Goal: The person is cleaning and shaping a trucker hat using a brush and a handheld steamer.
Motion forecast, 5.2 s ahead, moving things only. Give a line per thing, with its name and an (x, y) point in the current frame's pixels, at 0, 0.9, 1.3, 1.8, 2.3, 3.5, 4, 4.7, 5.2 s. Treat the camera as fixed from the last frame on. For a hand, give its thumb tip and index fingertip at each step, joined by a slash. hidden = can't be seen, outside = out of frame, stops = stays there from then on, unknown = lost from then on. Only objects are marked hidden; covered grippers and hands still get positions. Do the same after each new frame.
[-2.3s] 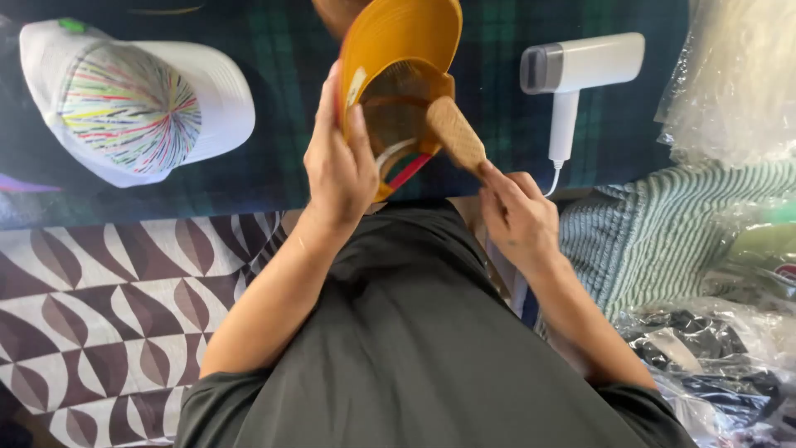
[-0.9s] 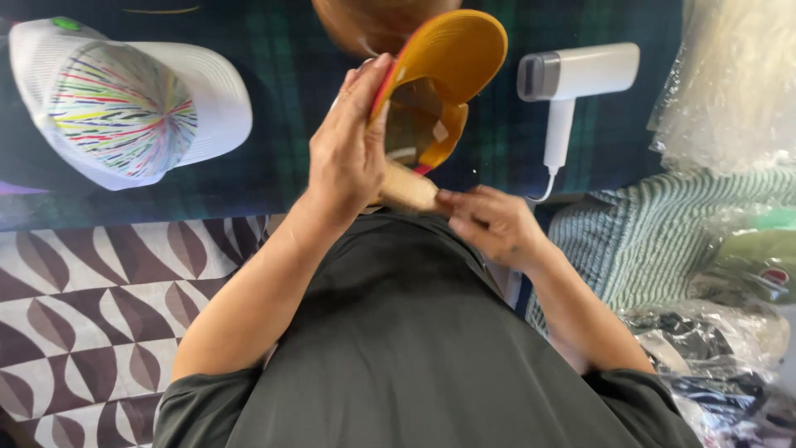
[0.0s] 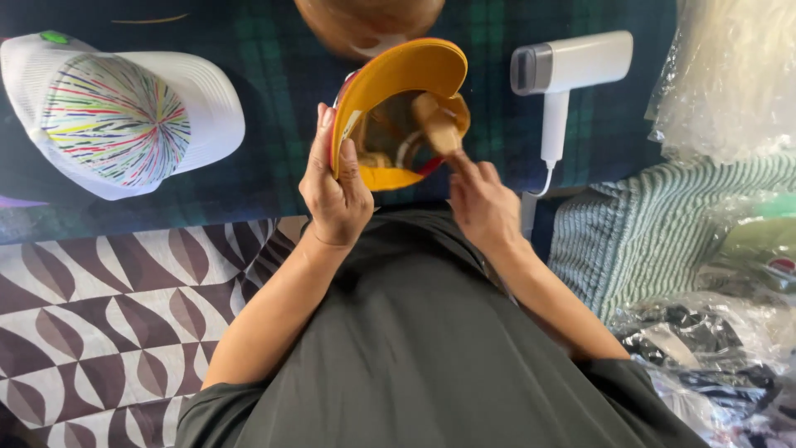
mustard, white and red trucker hat: (398, 115) (405, 111) (359, 101) (375, 141) (402, 146) (392, 143) (404, 145) (407, 145) (400, 147)
wooden bristle brush: (443, 133) (426, 148) (436, 173) (491, 92) (456, 53) (449, 125) (393, 156) (397, 173) (455, 141)
left hand: (345, 145)/(326, 116) (348, 137)/(325, 103) (291, 130)/(259, 102) (323, 172)/(280, 150) (353, 161)/(353, 157) (343, 175)/(338, 164) (360, 181)/(351, 168) (371, 166)/(367, 149) (357, 162)/(359, 145)
right hand: (454, 182)/(454, 150) (458, 193)/(451, 170) (478, 214)/(473, 185) (462, 156)/(485, 143) (465, 102)/(483, 82) (459, 151)/(460, 136) (408, 187)/(407, 183) (422, 210)/(423, 192) (467, 184)/(468, 165)

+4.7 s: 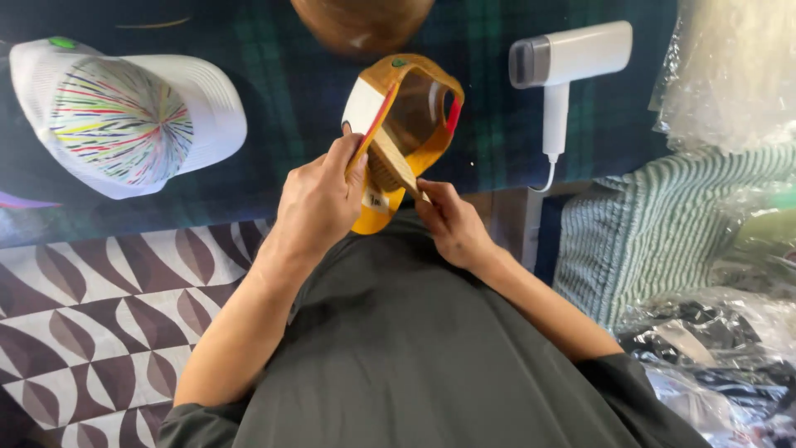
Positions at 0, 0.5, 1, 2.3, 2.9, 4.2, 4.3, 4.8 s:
mustard, white and red trucker hat: (400, 134) (394, 137) (388, 147) (382, 128) (359, 88) (399, 99) (405, 104) (369, 118)
wooden bristle brush: (396, 167) (445, 138) (411, 209) (380, 145) (394, 136) (433, 133) (408, 215) (474, 142)
left hand: (365, 156)/(361, 139) (351, 152)/(353, 136) (333, 133)/(367, 101) (339, 152)/(327, 123) (314, 126)/(299, 98) (354, 123)/(342, 87) (356, 113)/(339, 80) (318, 114)/(311, 81)
right hand: (421, 203)/(422, 185) (466, 177)/(466, 157) (453, 229)/(455, 206) (411, 200)/(411, 174) (422, 186)/(422, 172) (448, 167)/(450, 152) (427, 224)/(438, 215) (482, 170)/(490, 152)

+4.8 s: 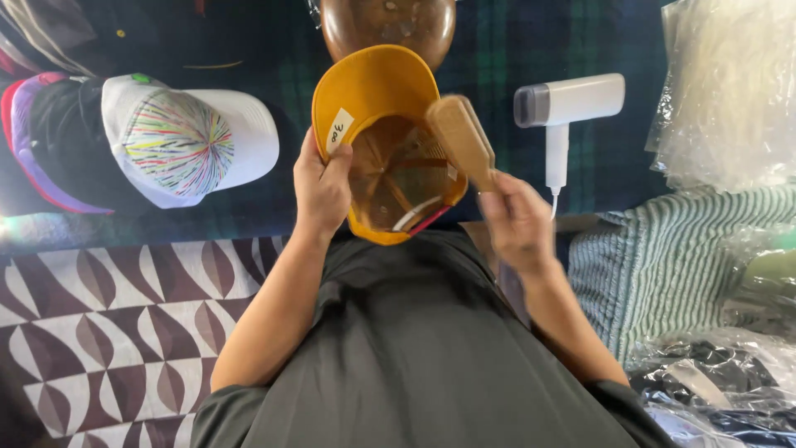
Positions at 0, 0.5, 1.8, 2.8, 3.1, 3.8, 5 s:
mustard, white and red trucker hat: (388, 144) (407, 167) (385, 166) (392, 181) (410, 138) (375, 41) (384, 107)
wooden bristle brush: (469, 149) (418, 116) (427, 79) stops
round wooden hat block: (388, 21) (388, 21) (388, 21) (382, 68) (347, 19) hidden hidden
left hand: (345, 140)/(341, 112) (371, 188)/(361, 142) (347, 131)/(345, 124) (367, 143)/(368, 140) (357, 126)/(356, 96) (338, 128)/(352, 107) (317, 21)/(350, 21)
right hand: (485, 194)/(493, 178) (429, 165)/(437, 160) (462, 78)/(484, 45) (425, 72)/(442, 47) (489, 162)/(488, 143) (440, 139)/(424, 94) (436, 18)/(405, 14)

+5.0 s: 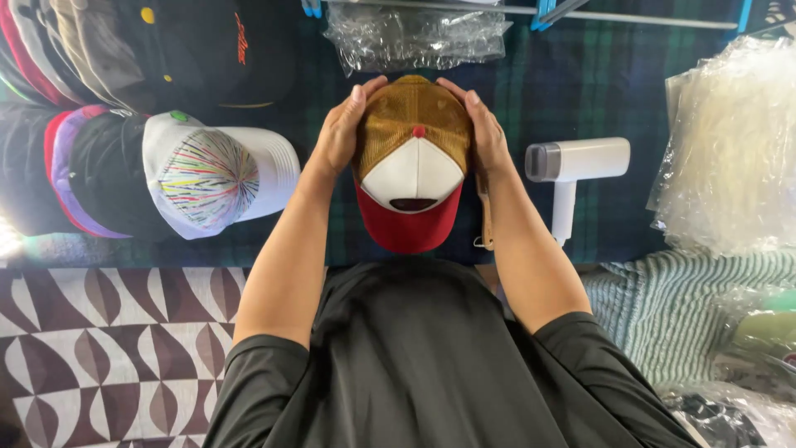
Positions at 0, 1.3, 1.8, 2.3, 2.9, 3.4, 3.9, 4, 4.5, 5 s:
wooden bristle brush: (484, 205) (484, 205) (484, 205) (484, 205) (484, 205) (484, 205) (510, 184) (534, 176) (472, 82) (514, 34)
left hand: (360, 85)/(386, 80) (366, 190)/(364, 181) (343, 178)/(328, 151) (356, 122)/(368, 101) (365, 92)/(389, 82) (335, 123)/(345, 107) (381, 212)/(379, 208) (381, 216)/(380, 212) (383, 215)/(380, 211) (380, 220)/(377, 215)
right hand: (470, 92)/(438, 80) (439, 204)/(446, 196) (480, 182)/(483, 163) (485, 123)/(469, 96) (487, 107)/(463, 91) (497, 139)/(496, 118) (493, 199)/(512, 195) (517, 193)/(525, 184) (493, 121)/(491, 109) (496, 134)/(489, 141)

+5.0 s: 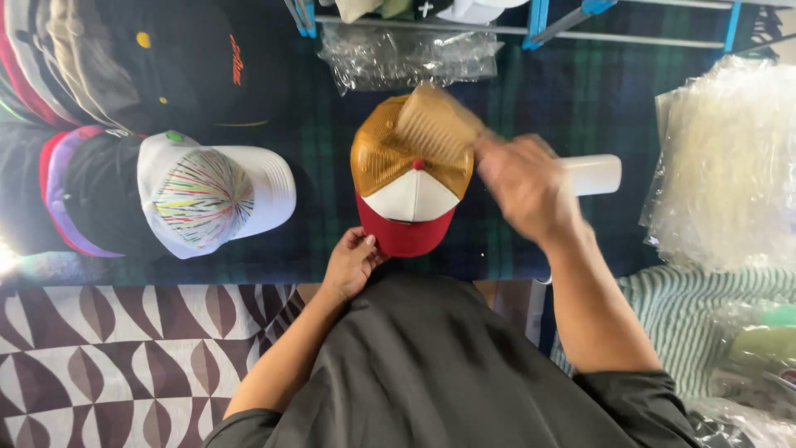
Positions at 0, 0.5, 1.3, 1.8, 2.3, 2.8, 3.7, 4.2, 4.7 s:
mustard, white and red trucker hat: (410, 174) (407, 178) (404, 175) (404, 174) (409, 175) (406, 184) (408, 179) (418, 153) (413, 167)
wooden bristle brush: (448, 127) (490, 107) (510, 109) (517, 163) (525, 141) (480, 77) (485, 156) (375, 137) (370, 68)
left hand: (372, 237)/(370, 231) (369, 239)/(369, 233) (368, 238)/(366, 232) (370, 236)/(368, 231) (371, 238)/(370, 232) (371, 241)/(370, 237) (371, 237)/(370, 234) (403, 214)/(390, 187) (396, 139)/(387, 113)
right hand: (480, 160)/(474, 166) (495, 129)/(486, 124) (499, 154)/(492, 136) (483, 217)/(486, 197) (506, 214)/(512, 188) (482, 186)/(482, 163) (487, 220)/(489, 202) (404, 227)/(411, 202) (474, 173)/(473, 170)

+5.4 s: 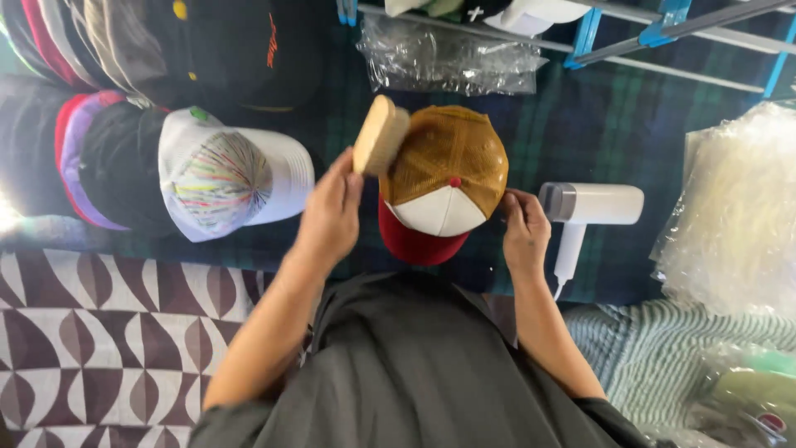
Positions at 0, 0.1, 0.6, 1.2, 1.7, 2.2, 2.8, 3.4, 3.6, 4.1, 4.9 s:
wooden bristle brush: (376, 143) (380, 168) (353, 196) (388, 112) (356, 141) (367, 202) (464, 135) (399, 111) (366, 130) (363, 208) (490, 158)
left hand: (355, 174)/(353, 147) (362, 197)/(359, 170) (348, 223)/(353, 206) (371, 134)/(359, 115) (341, 163)/(340, 154) (361, 229)/(366, 217) (436, 147)/(435, 124) (378, 120)/(372, 124) (348, 146)/(345, 140) (354, 229)/(355, 217) (366, 228)/(345, 212)
right hand: (510, 195)/(504, 191) (503, 200)/(498, 196) (500, 204)/(495, 200) (497, 204)/(495, 203) (494, 205)/(492, 203) (492, 210)/(489, 208) (491, 208)/(489, 204) (490, 208)/(488, 203) (491, 210)/(490, 207) (503, 225)/(502, 218) (522, 198)/(518, 172)

